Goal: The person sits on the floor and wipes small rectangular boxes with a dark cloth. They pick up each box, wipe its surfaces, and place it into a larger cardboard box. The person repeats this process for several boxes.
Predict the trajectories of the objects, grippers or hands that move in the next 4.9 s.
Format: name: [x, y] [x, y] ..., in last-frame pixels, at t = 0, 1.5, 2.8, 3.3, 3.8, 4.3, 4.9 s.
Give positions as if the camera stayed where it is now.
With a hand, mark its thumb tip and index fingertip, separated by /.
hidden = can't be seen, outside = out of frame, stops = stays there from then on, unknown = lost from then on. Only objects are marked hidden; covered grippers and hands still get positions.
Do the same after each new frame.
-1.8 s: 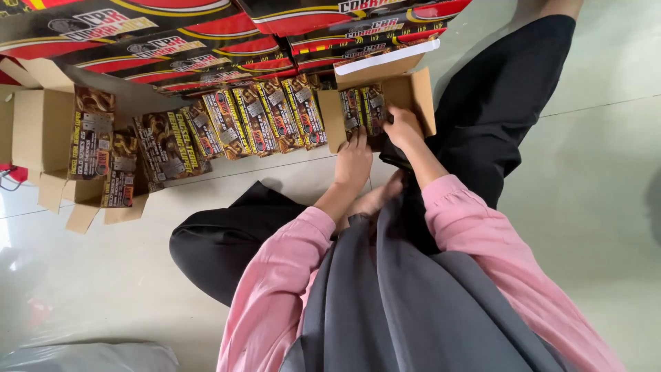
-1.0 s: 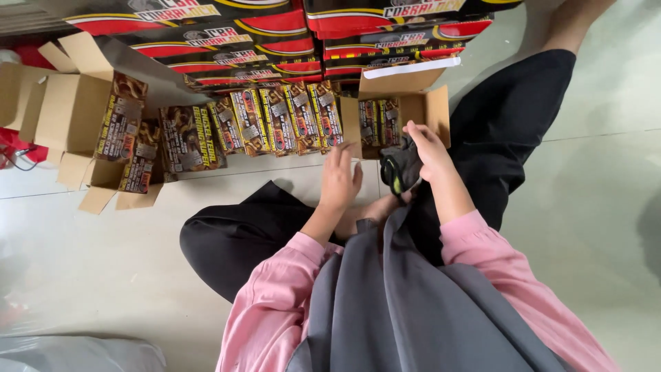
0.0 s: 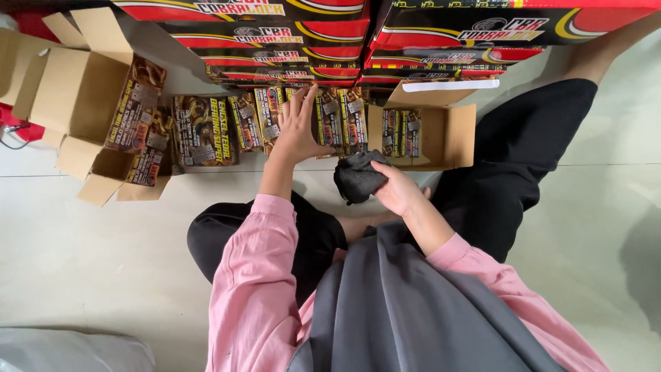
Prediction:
dark grey cloth: [358, 177] [397, 196] [419, 181] [380, 229] [379, 231] [380, 223] [374, 234]
small brown and yellow printed box: [301, 116] [348, 186] [367, 200] [364, 202] stops
left hand: [333, 153]/[315, 86] [368, 189]/[355, 157] [354, 177]/[378, 164] [354, 181]/[371, 167] [356, 179]/[375, 165] stops
right hand: [368, 161]/[365, 157] [402, 195]/[428, 181] [421, 184]/[425, 162] [392, 236]/[369, 228] [395, 233]/[367, 230] [388, 229]/[367, 223] [384, 234]/[363, 233]

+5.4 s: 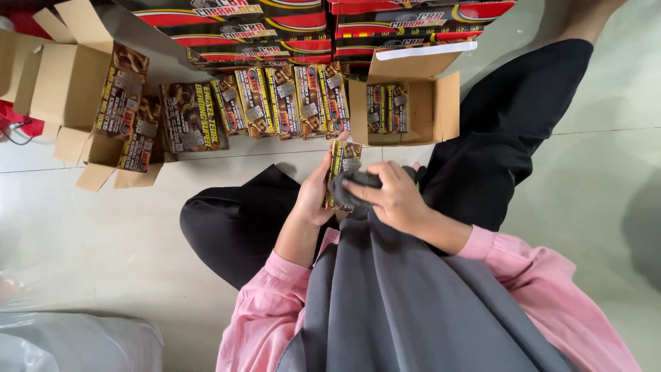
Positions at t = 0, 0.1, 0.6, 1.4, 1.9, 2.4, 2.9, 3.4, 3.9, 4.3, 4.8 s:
dark grey cloth: [358, 188] [354, 203] [392, 145] [353, 203] [360, 159] [359, 167] [358, 191] [351, 205] [382, 171] stops
small brown and yellow printed box: [343, 175] [341, 174] [344, 176] [340, 175] [340, 181] [340, 180] [345, 178] [345, 179] [348, 189] [351, 193] [344, 159]
left hand: [328, 151]/[344, 135] [326, 152]/[341, 134] [337, 157]/[359, 161] [330, 153]/[353, 165] [333, 152]/[347, 166] [335, 148]/[356, 162] [338, 152]/[362, 165] [341, 155]/[360, 168] [349, 161]/[359, 179] [356, 199]/[362, 177] [327, 149]/[317, 129]
right hand: [369, 189]/[346, 184] [366, 204]/[342, 204] [390, 151]/[384, 119] [355, 219]/[341, 206] [359, 175]/[348, 162] [360, 181]/[348, 169] [361, 204]/[347, 195] [357, 217]/[344, 210] [381, 159]/[368, 146] [373, 181]/[366, 148] [367, 182]/[392, 145]

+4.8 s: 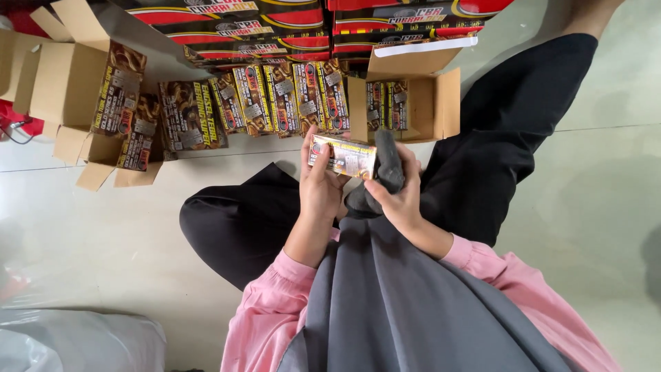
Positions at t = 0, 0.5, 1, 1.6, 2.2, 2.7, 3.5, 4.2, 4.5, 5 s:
dark grey cloth: [381, 174] [364, 194] [358, 196] [363, 185] [377, 185] [356, 212] [353, 214] [352, 200] [370, 169] [369, 174]
small brown and yellow printed box: [342, 157] [338, 163] [336, 165] [336, 167] [341, 173] [344, 182] [340, 186] [337, 189] [333, 198] [334, 196]
left hand: [325, 147]/[315, 126] [325, 146]/[329, 135] [322, 149]/[327, 136] [324, 149]/[327, 136] [327, 153]/[336, 139] [336, 156]/[353, 140] [340, 158]/[356, 147] [338, 158]/[352, 147] [341, 164]/[356, 149] [342, 168]/[358, 153]
right hand: [365, 181]/[390, 143] [364, 209]/[353, 193] [360, 206]/[348, 198] [363, 196]/[355, 185] [383, 186]/[374, 171] [362, 225]/[345, 219] [361, 229]/[346, 223] [357, 211]/[343, 204] [368, 179]/[361, 167] [366, 184]/[360, 172]

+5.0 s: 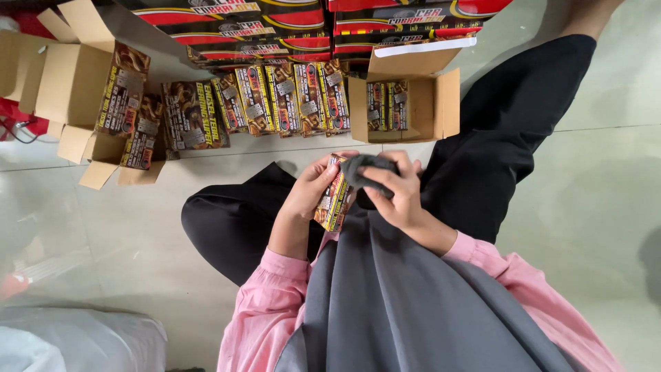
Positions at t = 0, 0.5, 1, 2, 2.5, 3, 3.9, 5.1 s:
dark grey cloth: [369, 173] [379, 181] [376, 169] [365, 169] [376, 186] [400, 168] [434, 147] [425, 152]
small brown and yellow printed box: [335, 195] [342, 186] [342, 192] [357, 170] [362, 162] [383, 153] [412, 96] [414, 98]
left hand: [342, 167]/[358, 153] [355, 179]/[358, 155] [336, 165]/[350, 158] [344, 140]/[367, 132] [349, 134]/[371, 128] [378, 120]/[404, 127] [438, 101]/[424, 71] [407, 133]/[417, 112]
right hand: [366, 183]/[360, 170] [377, 184]/[369, 170] [367, 162]/[361, 148] [369, 176]/[360, 168] [378, 193]/[369, 186] [400, 176]/[394, 168] [438, 130]/[443, 115] [422, 126]/[430, 103]

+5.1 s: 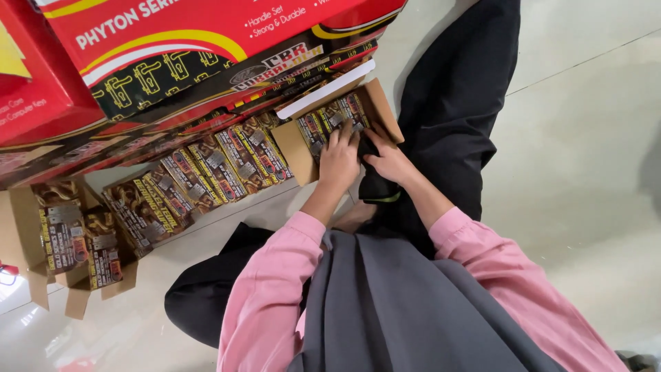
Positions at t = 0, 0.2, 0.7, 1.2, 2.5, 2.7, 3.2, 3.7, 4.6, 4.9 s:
dark grey cloth: [376, 176] [375, 178] [374, 179] [374, 178] [374, 178] [374, 177] [373, 180] [333, 208] [317, 205] [331, 214]
small brown and yellow printed box: [241, 158] [241, 158] [241, 158] [241, 158] [241, 158] [241, 158] [241, 158] [241, 158] [244, 161] [270, 193]
left hand: [354, 158]/[356, 133] [348, 140]/[355, 111] [350, 151]/[353, 109] [351, 142]/[353, 109] [365, 170]/[340, 123] [357, 174]/[340, 123] [351, 175]/[337, 131] [282, 204]/[279, 189] [279, 175]/[238, 162] [286, 204]/[244, 190]
right hand: [363, 153]/[364, 124] [364, 156]/[374, 130] [365, 157]/[372, 130] [363, 157]/[371, 128] [366, 154]/[375, 125] [365, 155]/[373, 127] [361, 159]/[368, 131] [316, 192]/[312, 192] [304, 185]/[304, 189] [324, 188]/[311, 195]

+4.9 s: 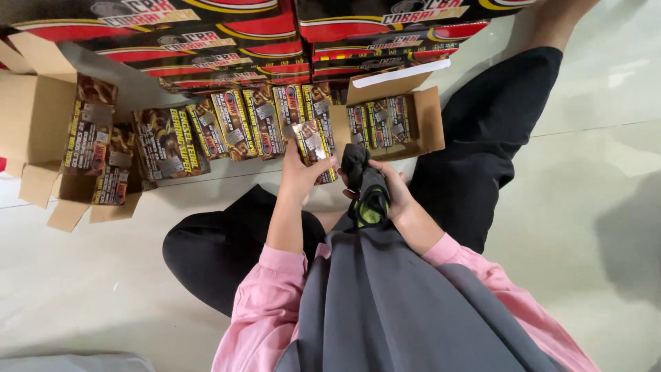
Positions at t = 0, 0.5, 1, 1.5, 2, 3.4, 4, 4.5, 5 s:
dark grey cloth: [366, 186] [395, 154] [372, 150] [357, 176] [345, 196] [373, 162] [385, 209] [371, 174] [361, 207]
small brown and yellow printed box: [314, 151] [357, 170] [359, 175] [347, 183] [344, 179] [353, 183] [339, 173] [350, 191] [344, 180]
left hand: [336, 159]/[289, 142] [367, 189]/[349, 139] [347, 163]/[341, 134] [329, 169]/[342, 160] [329, 165]/[338, 146] [340, 166]/[349, 152] [328, 161]/[344, 163] [342, 165]/[358, 174] [332, 162]/[345, 171]
right hand: [367, 159]/[349, 164] [394, 162]/[394, 133] [364, 165]/[369, 135] [357, 193]/[351, 173] [350, 210]/[341, 193] [374, 170]/[369, 153] [388, 213]/[376, 196] [380, 183]/[360, 176] [371, 216]/[353, 210]

